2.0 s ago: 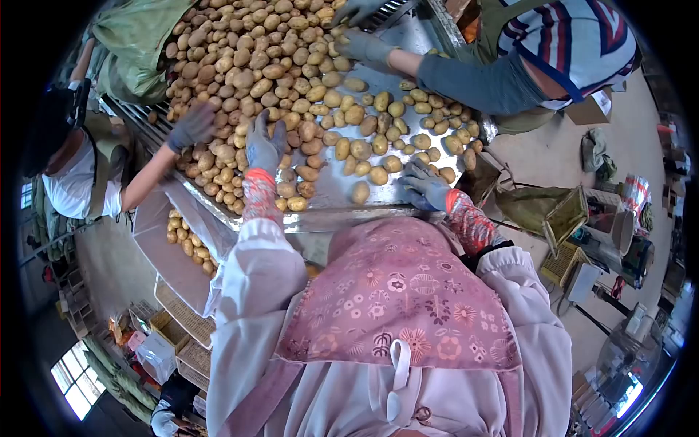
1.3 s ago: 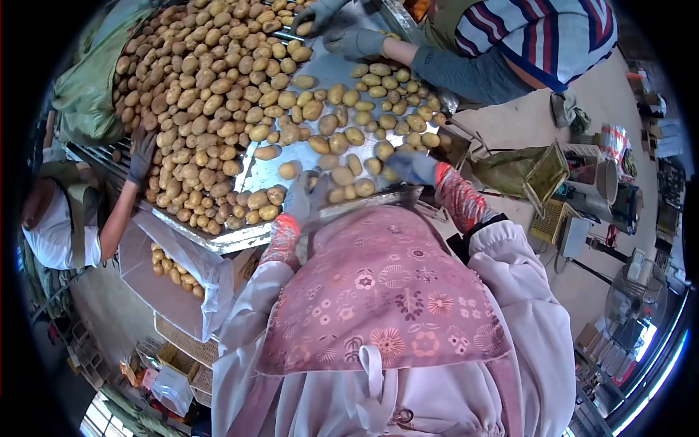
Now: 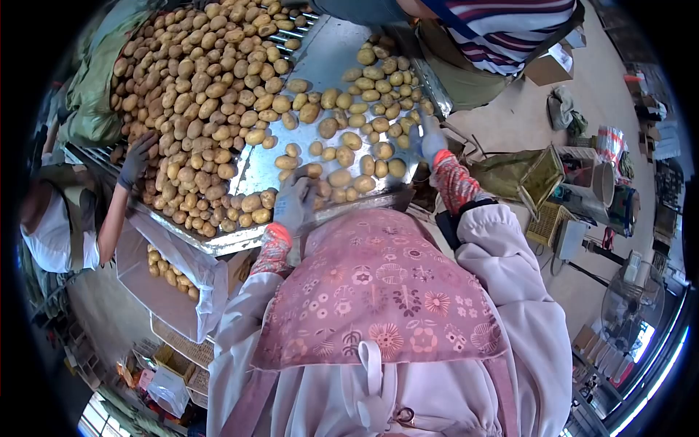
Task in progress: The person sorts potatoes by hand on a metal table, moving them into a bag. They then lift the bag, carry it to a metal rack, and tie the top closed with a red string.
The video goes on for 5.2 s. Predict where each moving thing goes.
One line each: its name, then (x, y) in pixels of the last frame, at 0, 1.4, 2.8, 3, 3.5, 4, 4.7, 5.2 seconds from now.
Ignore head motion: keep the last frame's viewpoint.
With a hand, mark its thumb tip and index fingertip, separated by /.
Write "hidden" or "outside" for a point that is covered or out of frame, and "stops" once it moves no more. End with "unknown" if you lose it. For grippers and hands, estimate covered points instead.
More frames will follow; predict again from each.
left hand: (315, 188)/(313, 178) (293, 198)/(269, 174) (322, 208)/(317, 183) (337, 199)/(331, 170) (327, 202)/(313, 174) (241, 333)/(244, 326) (310, 204)/(294, 169) (363, 190)/(359, 161)
right hand: (406, 126)/(411, 112) (398, 140)/(399, 125) (402, 167)/(395, 166) (381, 146)/(384, 139) (333, 195)/(319, 186) (386, 169)/(370, 164) (410, 153)/(402, 148) (401, 188)/(392, 172)

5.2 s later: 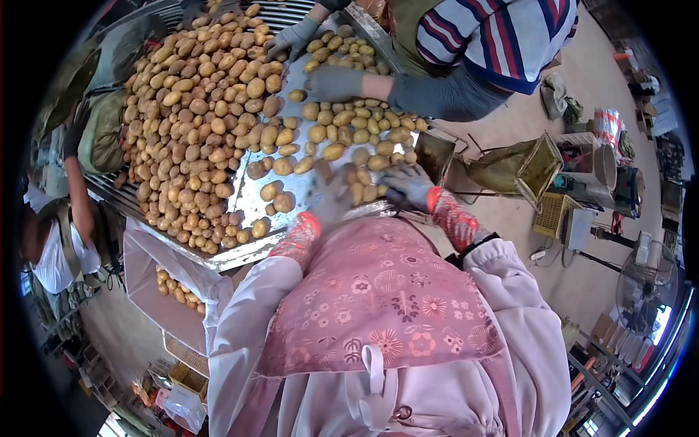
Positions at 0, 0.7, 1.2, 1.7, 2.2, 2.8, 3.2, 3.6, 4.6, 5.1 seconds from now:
left hand: (353, 197)/(346, 170) (301, 167)/(290, 147) (337, 200)/(336, 177) (274, 178)/(249, 167) (256, 197)/(241, 176) (305, 200)/(291, 170) (349, 199)/(341, 171) (360, 140)/(360, 127) (244, 231)/(253, 226) (245, 334)/(248, 329)
right hand: (391, 192)/(381, 178) (367, 179)/(361, 163) (372, 150)/(369, 145) (395, 132)/(388, 132) (391, 167)/(382, 160) (397, 192)/(395, 178) (398, 185)/(395, 173) (371, 213)/(365, 194) (342, 178)/(331, 167) (362, 155)/(356, 150)

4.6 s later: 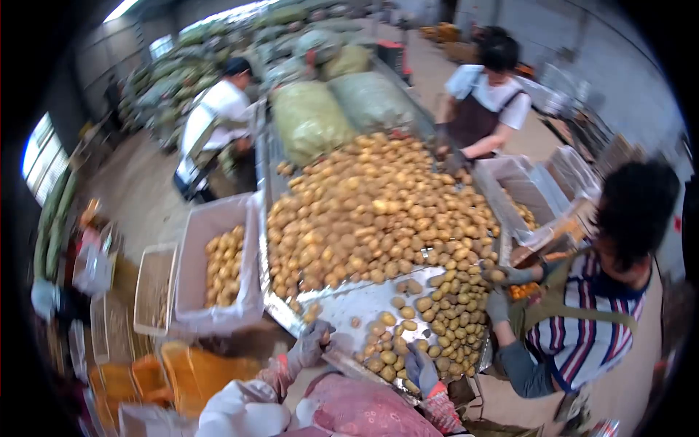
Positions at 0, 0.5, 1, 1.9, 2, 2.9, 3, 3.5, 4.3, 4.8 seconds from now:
left hand: (328, 322)/(332, 325) (229, 354)/(234, 355) (283, 351)/(285, 359) (407, 383)/(422, 369) (394, 360)/(409, 344) (400, 215)/(400, 190) (404, 222)/(406, 202) (404, 321)/(399, 310) (356, 320)/(366, 318) (338, 320)/(344, 308)
right hand: (406, 361)/(406, 349) (428, 359)/(426, 353) (419, 385)/(419, 370) (434, 376)/(451, 363) (415, 385)/(430, 369) (399, 372)/(412, 352) (404, 373)/(420, 354) (410, 375)/(436, 360) (408, 359)/(417, 350) (403, 370)/(410, 355)

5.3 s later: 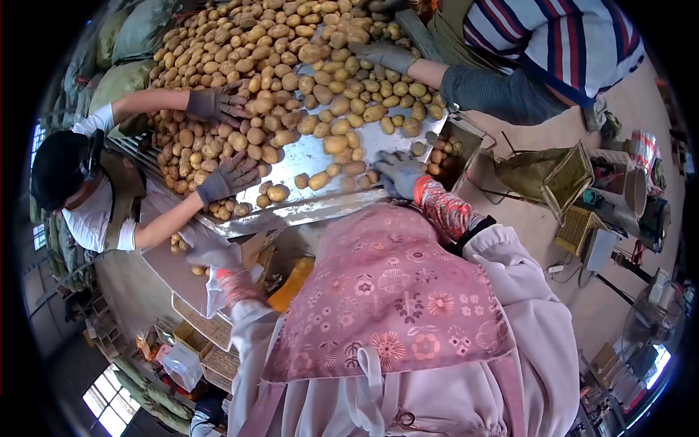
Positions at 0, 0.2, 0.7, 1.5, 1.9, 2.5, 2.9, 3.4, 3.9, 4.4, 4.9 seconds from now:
pair of round yellow potatoes: hidden hidden hidden hidden hidden hidden hidden hidden (305, 173) (203, 243) hidden
yellow potato: hidden hidden hidden (339, 143) (323, 175) (310, 171) (317, 168) (317, 168) hidden hidden hidden
left hand: (194, 230)/(179, 230) (317, 159)/(300, 139) (359, 116)/(350, 96) (336, 139)/(336, 135) (323, 178)/(315, 161) (315, 172)/(323, 159) (283, 145)/(285, 136) (330, 135)/(318, 128) (307, 170)/(317, 155) (193, 239)/(202, 223) (245, 182)/(229, 167)
right hand: (387, 178)/(380, 161) (389, 188)/(376, 174) (414, 172)/(410, 161) (413, 180)/(409, 168) (378, 182)/(374, 169) (373, 174)/(370, 165) (380, 160)/(376, 152) (387, 186)/(374, 167) (378, 172)/(373, 157) (389, 160)/(380, 158) (373, 154)/(371, 147)

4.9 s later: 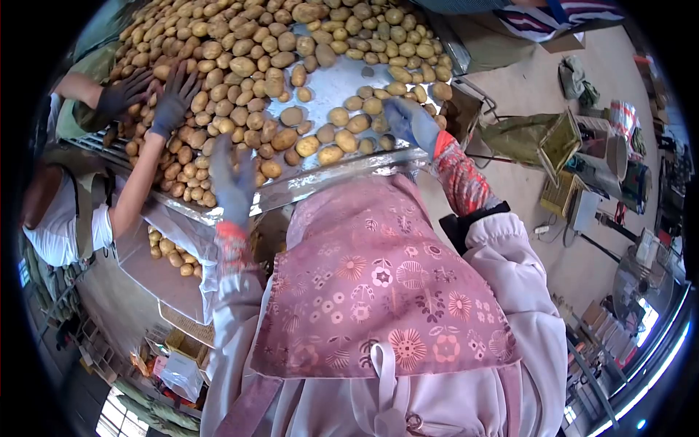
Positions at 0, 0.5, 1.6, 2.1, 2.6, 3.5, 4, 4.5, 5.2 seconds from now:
left hand: (244, 152)/(222, 137) (342, 129)/(339, 100) (336, 128)/(343, 107) (336, 137)/(340, 113) (337, 120)/(336, 96) (345, 124)/(338, 91) (389, 109)/(389, 94) (364, 152)/(370, 139) (368, 144)/(369, 130)
right hand: (385, 115)/(380, 109) (405, 141)/(401, 129) (434, 142)/(432, 130) (457, 138)/(457, 124) (430, 152)/(427, 137) (373, 147)/(365, 123) (407, 128)/(407, 105) (391, 145)/(396, 110) (385, 129)/(383, 109)

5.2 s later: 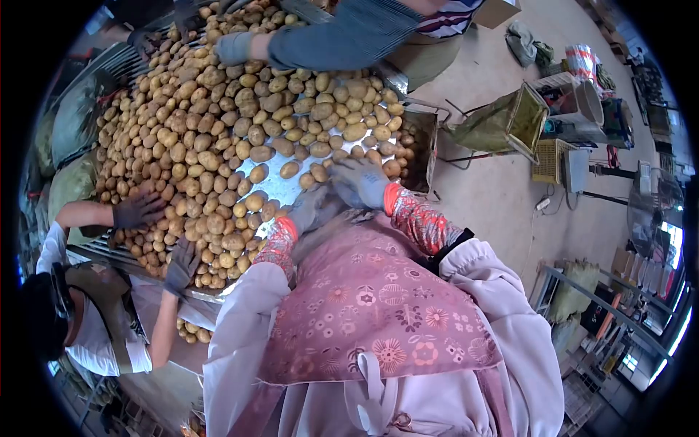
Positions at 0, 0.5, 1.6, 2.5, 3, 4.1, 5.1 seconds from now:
left hand: (336, 201)/(334, 186) (299, 162)/(295, 150) (316, 210)/(315, 196) (301, 194)/(286, 173) (294, 197)/(292, 191) (321, 180)/(317, 167) (309, 200)/(305, 191)
right hand: (345, 184)/(338, 166) (357, 192)/(345, 170) (352, 197)/(336, 178) (357, 173)/(353, 154) (366, 184)/(359, 160) (361, 182)/(352, 167) (386, 167)/(379, 174)

